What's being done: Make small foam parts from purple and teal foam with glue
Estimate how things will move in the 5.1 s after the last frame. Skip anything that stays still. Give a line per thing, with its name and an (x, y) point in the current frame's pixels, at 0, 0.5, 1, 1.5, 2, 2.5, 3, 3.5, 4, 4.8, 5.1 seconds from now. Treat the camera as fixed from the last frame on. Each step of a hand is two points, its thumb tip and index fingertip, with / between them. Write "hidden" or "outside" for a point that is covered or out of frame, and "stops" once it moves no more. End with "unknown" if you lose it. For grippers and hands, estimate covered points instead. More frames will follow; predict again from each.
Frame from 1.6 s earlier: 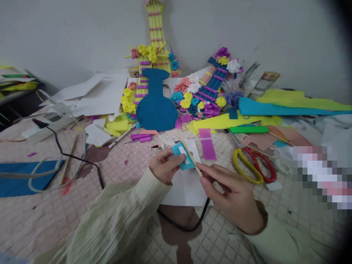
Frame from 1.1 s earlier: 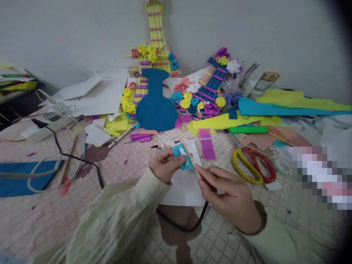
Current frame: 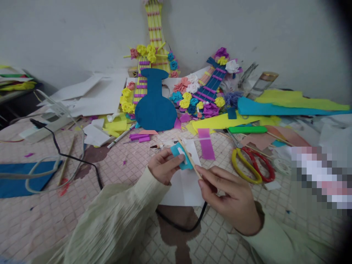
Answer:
teal foam piece with white strip: (182, 156) (182, 156) (183, 156) (184, 157) (184, 157) (185, 159) (189, 165) (194, 170) stops
wooden stick: (190, 160) (190, 159) (191, 159) (191, 161) (204, 149) (225, 152) (234, 155) stops
left hand: (185, 156)/(184, 153) (185, 156)/(185, 153) (185, 156)/(185, 152) (186, 157)/(186, 153) (187, 157)/(185, 153) (188, 159)/(186, 151) (193, 167)/(192, 159) (201, 175)/(196, 165) (197, 169)/(193, 163) (197, 169)/(194, 163) (197, 168)/(196, 161)
right hand: (204, 182)/(194, 168) (202, 183)/(191, 168) (206, 185)/(196, 168) (206, 187)/(196, 171) (214, 174)/(208, 158) (226, 159)/(222, 153) (211, 169)/(203, 169) (202, 182)/(204, 182) (202, 181)/(206, 182) (201, 184)/(206, 186) (202, 185)/(207, 186)

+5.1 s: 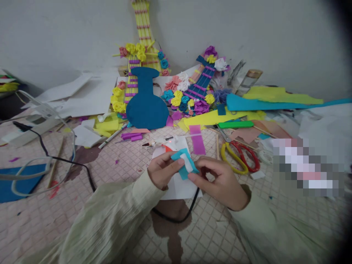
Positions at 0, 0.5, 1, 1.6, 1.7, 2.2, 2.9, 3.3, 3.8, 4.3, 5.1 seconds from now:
left hand: (184, 161)/(184, 155) (185, 160)/(187, 154) (183, 160)/(185, 155) (180, 156)/(182, 152) (179, 155)/(181, 152) (179, 156)/(181, 151) (182, 156)/(180, 155) (186, 159)/(184, 157) (185, 158)/(183, 156) stops
right hand: (189, 177)/(195, 178) (203, 171)/(192, 157) (195, 178)/(185, 156) (196, 180)/(186, 160) (196, 179)/(186, 159) (196, 182)/(186, 160) (196, 166)/(190, 163) (197, 164)/(197, 172) (197, 164)/(194, 168) (198, 163)/(196, 167) (198, 163)/(198, 170)

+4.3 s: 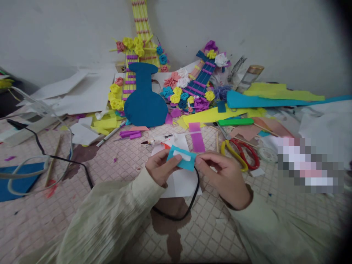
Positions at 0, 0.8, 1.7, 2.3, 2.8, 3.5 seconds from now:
teal foam piece with white strip: (183, 158) (181, 157) (181, 157) (189, 158) (198, 154) (202, 189)
left hand: (183, 155)/(181, 154) (182, 155)/(179, 154) (181, 155)/(180, 154) (189, 166)/(186, 155) (188, 172)/(192, 173) (195, 189)/(203, 184)
right hand: (198, 161)/(196, 165) (197, 161)/(198, 168) (198, 158)/(197, 162) (195, 160)/(193, 158) (204, 156)/(203, 152) (211, 167)/(202, 169)

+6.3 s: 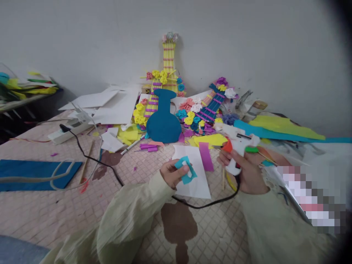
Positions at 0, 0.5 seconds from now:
teal foam piece with white strip: (186, 169) (193, 181)
white hot glue gun: (238, 143) (232, 164)
left hand: (190, 167)/(189, 167) (199, 178)/(199, 176)
right hand: (231, 152)/(230, 153) (217, 170)/(216, 172)

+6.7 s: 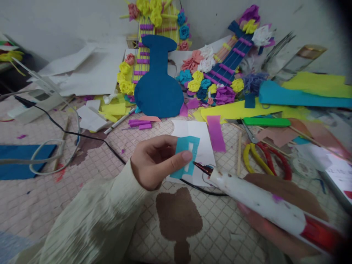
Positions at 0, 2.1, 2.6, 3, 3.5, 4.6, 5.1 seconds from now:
teal foam piece with white strip: (186, 157) hidden (157, 133) (179, 146) (193, 154) (192, 154) (189, 155)
white hot glue gun: hidden (280, 147) (192, 137) (194, 131) stops

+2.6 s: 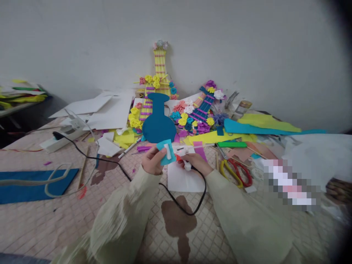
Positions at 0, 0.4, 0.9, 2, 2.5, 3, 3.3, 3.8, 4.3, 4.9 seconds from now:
teal foam piece with white strip: (166, 153) (178, 159) (185, 164) (185, 165) (183, 166) (184, 165) (184, 165) (184, 166) (182, 162) (185, 165)
wooden stick: (215, 164) (215, 164) (215, 164) (215, 164) (215, 164) (215, 164) (215, 164) (215, 164) (215, 164) (221, 168)
left hand: (167, 149)/(164, 146) (178, 156)/(177, 151) (185, 162)/(184, 158) (185, 162)/(184, 159) (186, 163)/(184, 159) (186, 163)/(185, 159) (186, 164)/(186, 159) (186, 163)/(186, 158) (185, 161)/(184, 157) (187, 164)/(186, 159)
right hand: (181, 157)/(181, 162) (193, 160)/(187, 155) (194, 176)/(185, 158) (194, 176)/(184, 158) (192, 176)/(183, 158) (193, 175)/(184, 158) (193, 175)/(185, 157) (195, 175)/(186, 157) (212, 161)/(211, 165) (218, 169)/(221, 173)

